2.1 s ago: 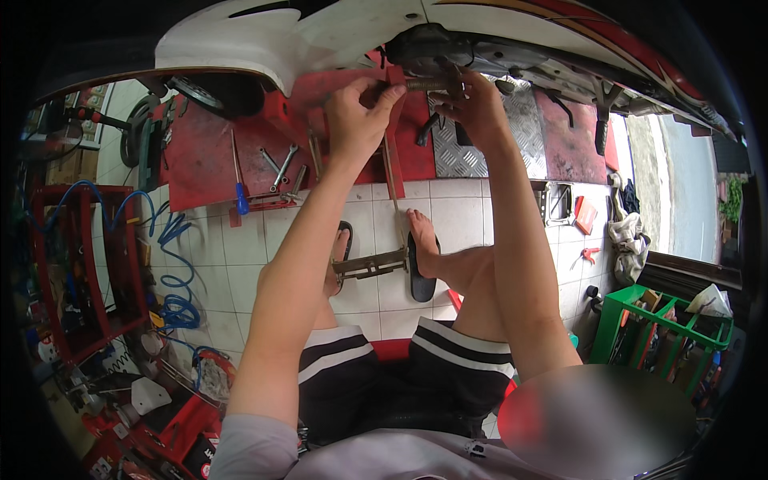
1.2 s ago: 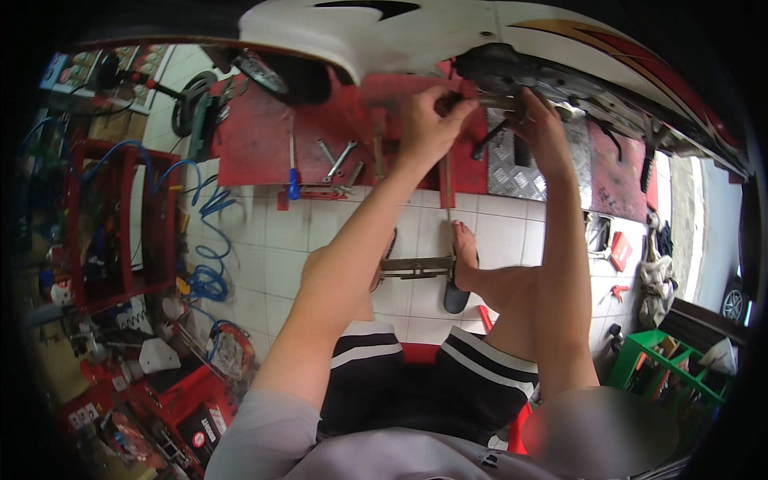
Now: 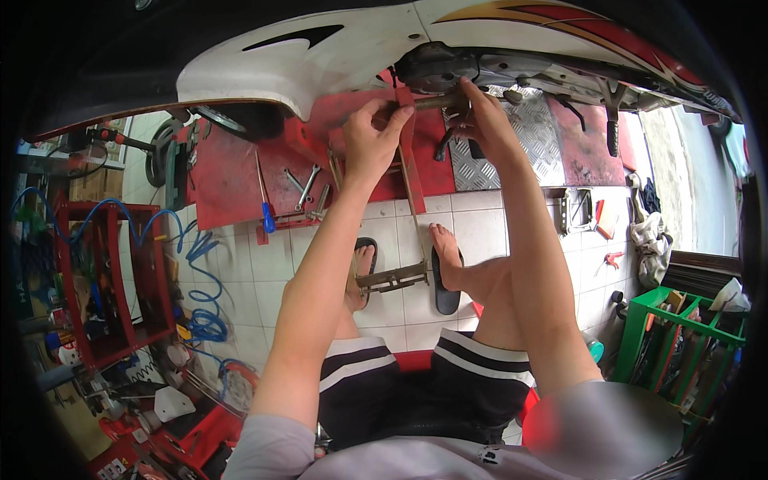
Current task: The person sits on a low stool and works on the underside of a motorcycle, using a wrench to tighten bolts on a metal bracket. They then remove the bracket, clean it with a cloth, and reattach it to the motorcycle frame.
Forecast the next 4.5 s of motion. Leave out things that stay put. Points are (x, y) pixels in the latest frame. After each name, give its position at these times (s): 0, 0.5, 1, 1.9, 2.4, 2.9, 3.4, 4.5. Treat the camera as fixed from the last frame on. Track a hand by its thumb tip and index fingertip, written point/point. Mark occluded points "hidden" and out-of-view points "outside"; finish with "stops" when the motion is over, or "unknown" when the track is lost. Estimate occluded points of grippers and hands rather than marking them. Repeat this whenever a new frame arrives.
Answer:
short metal cylinder with flanged end: (434, 102) (434, 102) (438, 103) (433, 103) (427, 103) (439, 100) (430, 99) (281, 207)
left hand: (411, 107)/(398, 113) (411, 106)/(397, 114) (415, 109)/(400, 110) (410, 109)/(400, 112) (401, 110)/(396, 110) (417, 111)/(419, 99) (420, 119)/(421, 104) (293, 209)/(288, 200)

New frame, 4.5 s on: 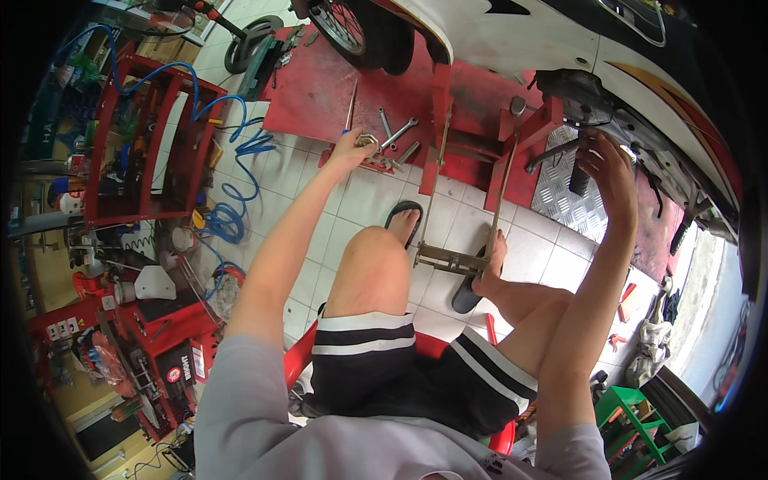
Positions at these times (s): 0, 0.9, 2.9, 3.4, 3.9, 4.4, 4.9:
left hand: (377, 148)/(374, 138) (385, 245)/(377, 240) (135, 466)/(118, 474) outside outside (192, 474)/outside (235, 435)/(269, 437)
right hand: (600, 137)/(585, 132) (615, 144)/(603, 137) unknown

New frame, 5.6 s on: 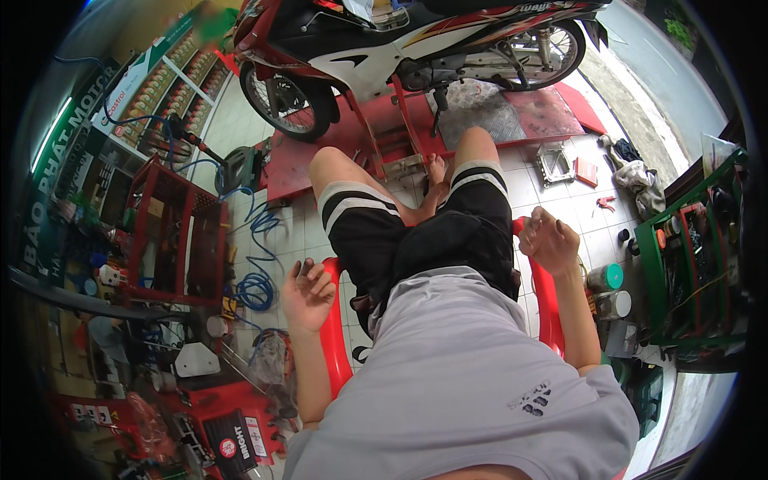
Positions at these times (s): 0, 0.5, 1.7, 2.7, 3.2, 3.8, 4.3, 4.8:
left hand: (297, 266)/(308, 267) (294, 264)/(304, 266) (378, 198)/(384, 199) (340, 190)/(354, 183) (328, 191)/(344, 184) (321, 191)/(343, 182) stops
right hand: (564, 223)/(537, 224) (564, 219)/(536, 219) (479, 150)/(466, 158) (473, 161)/(465, 167) (464, 162)/(458, 167) stops

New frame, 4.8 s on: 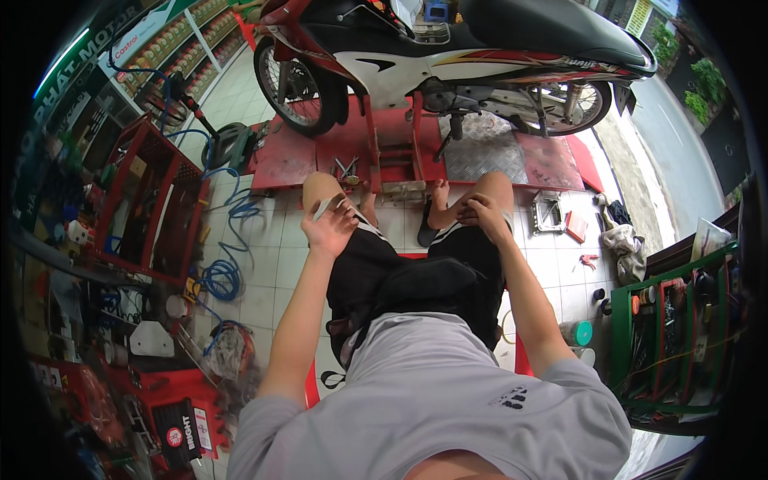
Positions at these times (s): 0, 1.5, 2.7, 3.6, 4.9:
metal bracket frame with clamp screw: (402, 188) (383, 231) (385, 223) (405, 200) (402, 202)
left hand: (315, 200)/(342, 195) (353, 220)/(350, 224) (354, 220)/(352, 221) (381, 202)/(377, 207) (384, 199)/(384, 200)
right hand: (470, 198)/(464, 203) (431, 140)/(433, 139) (428, 143)/(429, 143) (417, 180)/(426, 184) (412, 203)/(405, 203)

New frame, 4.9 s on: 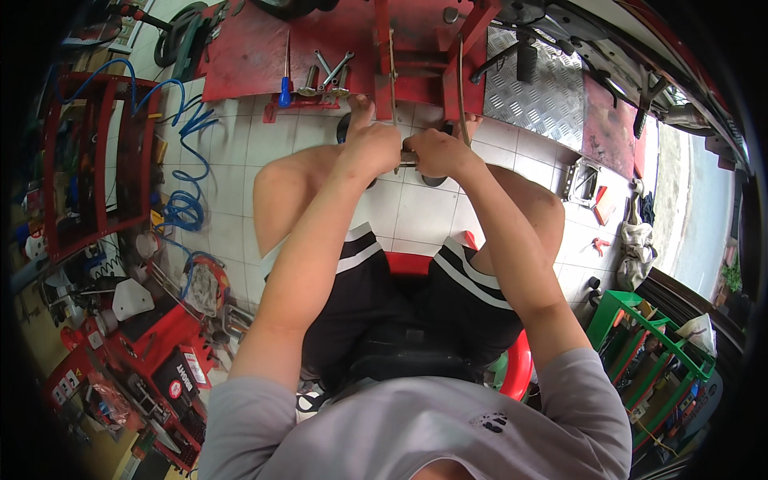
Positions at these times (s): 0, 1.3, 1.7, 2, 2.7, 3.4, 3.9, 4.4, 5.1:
left hand: (383, 157)/(382, 154) (390, 151)/(386, 151) (391, 148)/(390, 149) (386, 167)/(388, 167) (392, 148)/(385, 166) (386, 123)/(386, 139) (385, 141)/(388, 151) (378, 143)/(376, 157) (388, 143)/(374, 127)
right hand: (426, 162)/(415, 155) (416, 155)/(414, 151) (416, 151)/(416, 149) (416, 150)/(415, 147) (416, 143)/(423, 146) (415, 143)/(423, 145) (407, 148)/(420, 150) (404, 145)/(413, 146) (416, 144)/(424, 146)

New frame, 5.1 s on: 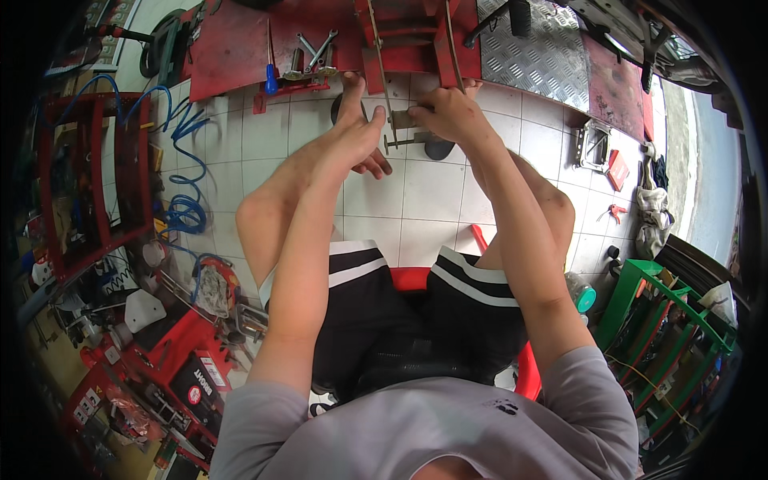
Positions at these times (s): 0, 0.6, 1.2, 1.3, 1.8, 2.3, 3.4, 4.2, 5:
left hand: (380, 112)/(365, 99) (382, 105)/(372, 121) (382, 105)/(368, 92) (384, 112)/(358, 91) (369, 111)/(376, 120) (366, 104)/(379, 121) (390, 114)/(374, 123) (381, 114)/(358, 95) (386, 111)/(374, 91)

